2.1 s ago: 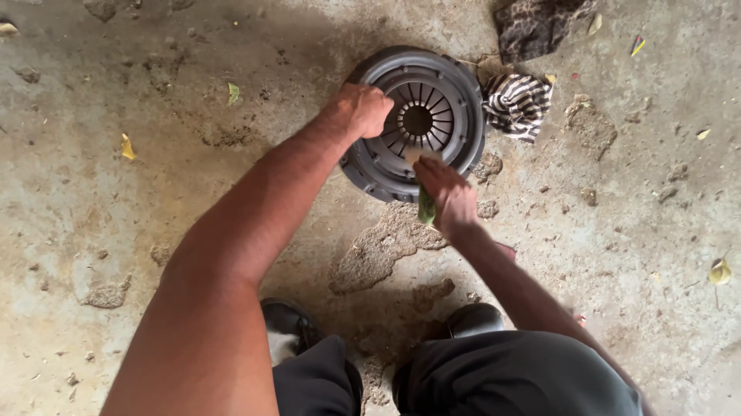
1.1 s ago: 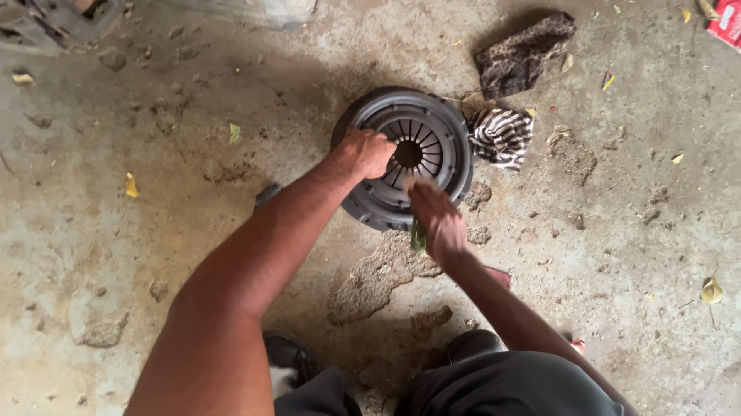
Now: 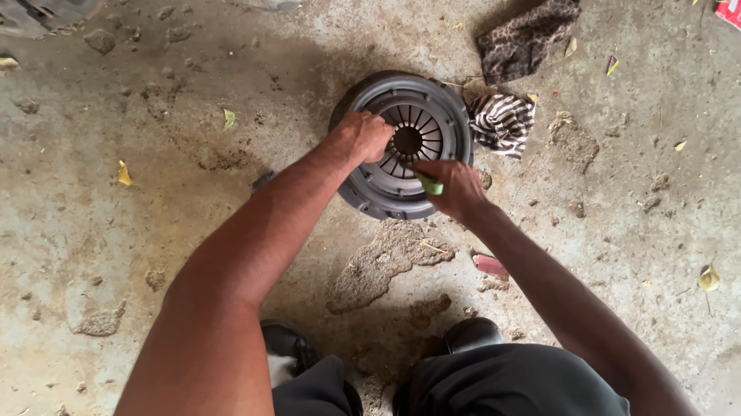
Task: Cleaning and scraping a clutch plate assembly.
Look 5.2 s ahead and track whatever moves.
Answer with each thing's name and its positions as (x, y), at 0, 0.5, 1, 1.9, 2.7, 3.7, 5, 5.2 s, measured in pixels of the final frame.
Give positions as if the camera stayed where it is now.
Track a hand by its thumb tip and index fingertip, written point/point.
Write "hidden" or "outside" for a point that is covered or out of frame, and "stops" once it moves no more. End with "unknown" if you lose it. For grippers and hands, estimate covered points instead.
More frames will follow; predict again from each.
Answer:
green-handled metal scraper: (424, 180) (427, 170) (424, 164) (434, 178) (429, 171) (436, 178) (417, 197) (419, 200)
right hand: (426, 175)/(414, 177) (426, 168)/(414, 168) (427, 167)/(412, 164) (426, 176)/(418, 174) (425, 174)/(417, 170) (427, 175)/(417, 170) (414, 189)/(402, 175) (414, 194)/(406, 176)

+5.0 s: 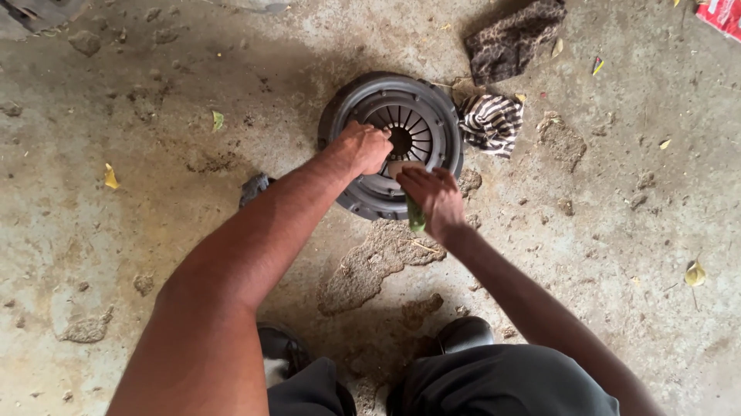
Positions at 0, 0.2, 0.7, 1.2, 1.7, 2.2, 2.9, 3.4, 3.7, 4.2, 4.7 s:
green-handled metal scraper: (411, 199) (413, 202) (437, 175) (428, 177) (429, 179) (438, 172) (424, 166) (414, 158) (415, 156) (419, 156) (411, 147)
left hand: (375, 156)/(376, 155) (376, 156)/(377, 154) (373, 154)/(378, 152) (372, 157)/(376, 153) (371, 155)/(375, 154) (374, 156)/(376, 152) (377, 148)/(384, 144) (364, 146)/(375, 127) (364, 142)/(373, 129) (363, 142)/(366, 139) (367, 137)/(367, 134)
right hand: (408, 190)/(396, 176) (408, 195)/(400, 178) (428, 166)/(425, 157) (419, 168)/(413, 165) (420, 169)/(413, 164) (426, 159)/(417, 157) (412, 156)/(409, 153) (403, 158)/(405, 162) (404, 161)/(404, 159) (413, 159)/(409, 159) (399, 152)/(407, 155)

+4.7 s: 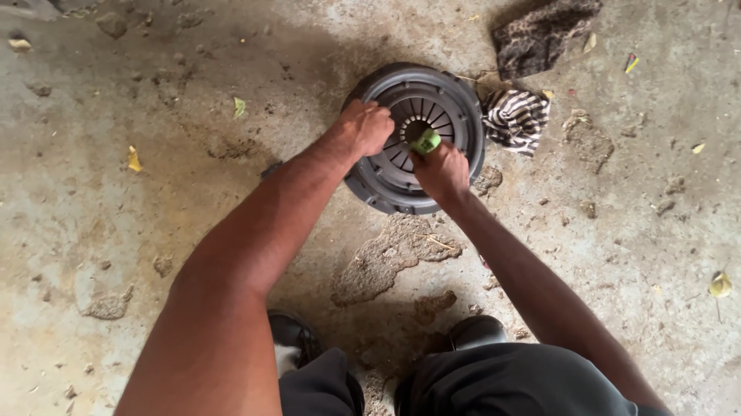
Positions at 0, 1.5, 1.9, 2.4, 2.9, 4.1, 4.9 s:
green-handled metal scraper: (421, 146) (417, 187) (445, 134) (440, 128) (433, 136) (431, 136) (416, 139)
round grey clutch pressure plate: (413, 138) (411, 126) stops
left hand: (378, 135)/(379, 132) (373, 134)/(374, 127) (373, 133)/(375, 127) (371, 131)/(367, 120) (369, 132)/(365, 122) (366, 130)/(367, 128) (362, 130)/(365, 127)
right hand: (410, 151)/(417, 153) (410, 169)/(404, 159) (427, 143)/(433, 139) (429, 138)/(433, 137) (421, 141)/(428, 136) (417, 142)/(419, 140) (412, 146)/(416, 146)

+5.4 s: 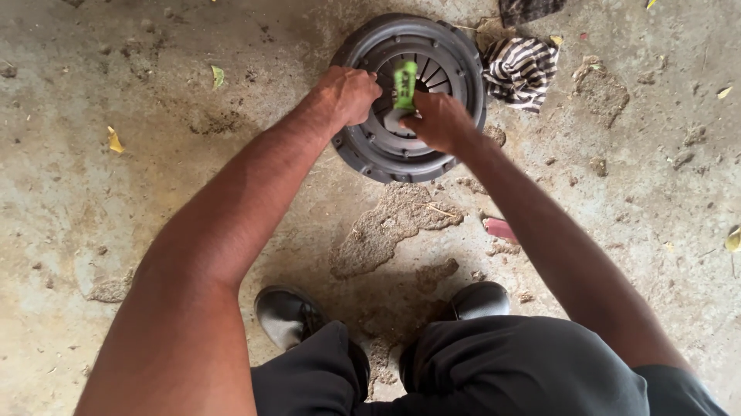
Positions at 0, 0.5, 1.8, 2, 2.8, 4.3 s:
green-handled metal scraper: (403, 102) (432, 95) (497, 177) (491, 168) (483, 177) (440, 142)
round grey clutch pressure plate: (409, 97) (414, 99) (415, 97) (412, 98) (412, 106) (412, 130)
left hand: (360, 104)/(365, 99) (368, 102)/(371, 99) (398, 154)/(408, 102) (391, 166)/(408, 102) (404, 121)/(408, 116) (367, 111)/(373, 106)
right hand: (400, 116)/(405, 112) (422, 105)/(425, 106) (479, 177)/(482, 172) (472, 168)/(473, 165) (472, 171)/(467, 169) (428, 147)/(432, 151)

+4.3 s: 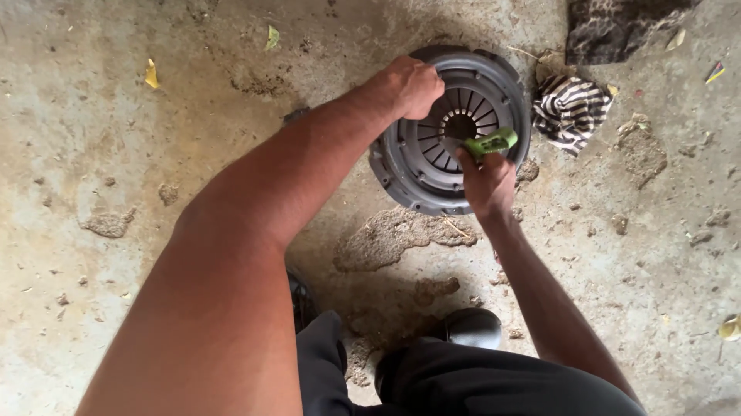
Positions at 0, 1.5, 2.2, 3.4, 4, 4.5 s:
green-handled metal scraper: (477, 147) (455, 145) (459, 151) (478, 147) (476, 163) (429, 152)
left hand: (416, 100)/(421, 97) (415, 97)/(425, 91) (417, 97)/(424, 90) (421, 100)/(425, 94) (418, 99)/(420, 95) (439, 85)/(445, 78)
right hand: (466, 149)/(466, 154) (445, 143)/(446, 145) (447, 152)/(452, 152) (467, 145)/(471, 145) (473, 145)/(467, 146) (424, 157)/(425, 162)

